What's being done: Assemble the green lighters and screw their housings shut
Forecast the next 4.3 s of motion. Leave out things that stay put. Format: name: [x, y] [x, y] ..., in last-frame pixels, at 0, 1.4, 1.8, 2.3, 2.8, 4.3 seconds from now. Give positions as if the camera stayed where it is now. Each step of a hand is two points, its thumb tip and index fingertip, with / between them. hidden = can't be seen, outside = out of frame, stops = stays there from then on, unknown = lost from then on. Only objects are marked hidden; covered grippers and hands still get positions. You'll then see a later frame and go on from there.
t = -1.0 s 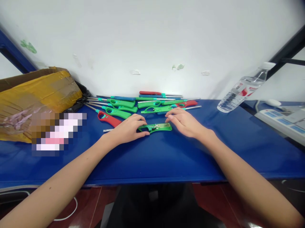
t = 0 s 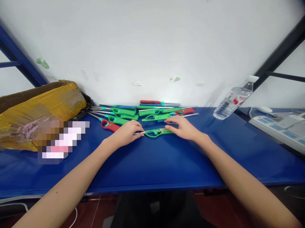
green lighter housing cover: [157, 117] [158, 123] [159, 125] [158, 127] [163, 126] [162, 131]
left hand: [144, 134]/[145, 134] [145, 126]/[147, 121] [151, 137]/[152, 125] [150, 135]/[153, 125] [146, 135]/[147, 132] [148, 132]/[151, 131]
right hand: [167, 127]/[164, 124] [167, 115]/[164, 117] [167, 116]/[164, 118] [160, 132]/[155, 123] [166, 129]/[162, 123] [164, 136]/[159, 129]

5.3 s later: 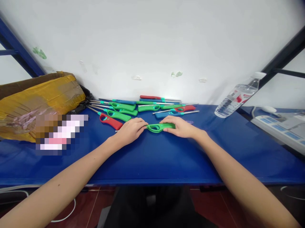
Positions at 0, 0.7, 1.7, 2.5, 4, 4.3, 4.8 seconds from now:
green lighter housing cover: [161, 127] [162, 126] [162, 126] [157, 126] [155, 128] stops
left hand: [146, 127]/[149, 126] [146, 127]/[149, 126] [150, 130]/[151, 127] [151, 130]/[152, 128] [150, 131]/[147, 129] [149, 130]/[147, 129] [152, 131]/[152, 129]
right hand: [163, 130]/[158, 125] [164, 130]/[159, 125] [164, 131]/[161, 125] [162, 128]/[159, 126] [162, 130]/[161, 131] [163, 130]/[165, 131] [159, 131]/[158, 129]

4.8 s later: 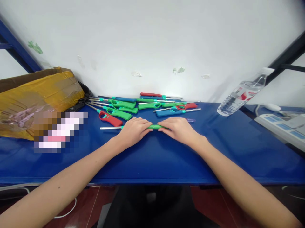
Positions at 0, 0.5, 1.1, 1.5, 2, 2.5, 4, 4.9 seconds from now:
green long-nozzle lighter: [153, 127] [154, 127] [154, 127] [153, 123] [154, 122] [151, 120] [167, 103] [151, 127]
small screwdriver: [188, 120] [188, 120] [188, 120] [188, 120] [188, 120] [188, 120] [188, 120] [181, 119]
left hand: [152, 130]/[153, 127] [152, 130]/[151, 126] [152, 131]/[150, 128] [153, 130]/[152, 119] [148, 125]/[151, 118] [142, 123]/[142, 117] [141, 113]/[143, 104] [150, 133]/[150, 124]
right hand: [160, 129]/[159, 127] [161, 130]/[160, 129] [160, 131]/[159, 131] [161, 124]/[162, 128] [164, 114]/[161, 120] [165, 124]/[161, 117] [172, 114]/[170, 109] [179, 117]/[179, 114]

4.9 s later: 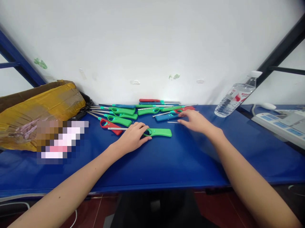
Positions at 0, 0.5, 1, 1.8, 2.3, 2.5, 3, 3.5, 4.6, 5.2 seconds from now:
small screwdriver: [179, 123] [180, 124] [169, 122] [158, 128] [158, 129] [158, 129] [164, 119] [163, 119] [161, 121] [157, 125]
left hand: [151, 138]/[150, 129] [136, 121]/[135, 125] [142, 125]/[144, 126] [141, 128]/[138, 129] [134, 126]/[133, 127] [134, 125]/[132, 127] [145, 119]/[140, 122] [145, 118]/[143, 119] stops
right hand: [178, 121]/[177, 118] [181, 125]/[181, 125] [171, 124]/[170, 124] [161, 127]/[159, 128] [161, 128]/[159, 129] [161, 128]/[159, 128] [166, 120]/[164, 120] [165, 120]/[163, 120] [163, 122]/[161, 123] [160, 128]/[157, 128]

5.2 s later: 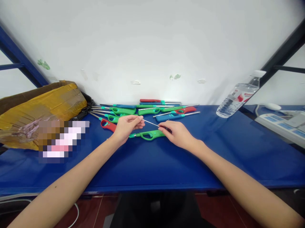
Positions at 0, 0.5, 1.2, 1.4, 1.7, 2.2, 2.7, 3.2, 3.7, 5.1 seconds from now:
small screwdriver: [157, 125] [155, 129] [165, 117] [164, 119] [165, 125] [164, 124] [164, 122] [163, 121] [170, 114] [167, 125]
tiny silver screw: [143, 120] [147, 123] hidden hidden hidden hidden hidden hidden hidden [154, 124]
left hand: [146, 117]/[143, 120] [150, 123]/[145, 121] [150, 143]/[150, 134] [150, 138]/[151, 136] [149, 133]/[149, 137] [142, 131]/[138, 132] [140, 129]/[138, 131] [138, 124]/[138, 126] [147, 125]/[146, 125] [155, 126]/[156, 121]
right hand: [160, 128]/[158, 128] [157, 131]/[155, 133] [167, 121]/[164, 121] [165, 122]/[165, 126] [161, 132]/[165, 134] [161, 131]/[164, 133] [159, 128]/[163, 129] [158, 124]/[162, 127] [171, 115]/[166, 117] [169, 126]/[169, 126]

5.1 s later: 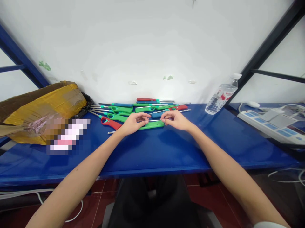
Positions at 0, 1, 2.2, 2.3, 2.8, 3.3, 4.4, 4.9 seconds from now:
small screwdriver: [160, 120] [160, 121] [156, 122] [156, 121] [156, 120] [166, 117] [169, 109] [168, 108]
tiny silver screw: [149, 120] [148, 121] [149, 114] [148, 114] [154, 126] [158, 136] hidden hidden
left hand: [150, 122]/[151, 118] [149, 122]/[151, 119] [149, 115]/[150, 110] [149, 115]/[150, 109] [151, 120]/[149, 109] [149, 130]/[149, 124] [165, 138]/[166, 140] [157, 119]/[157, 120]
right hand: [162, 121]/[162, 122] [162, 122]/[162, 123] [156, 121]/[157, 128] [155, 121]/[157, 128] [157, 121]/[157, 127] [167, 118]/[167, 123] [167, 113]/[165, 106] [169, 107]/[169, 104]

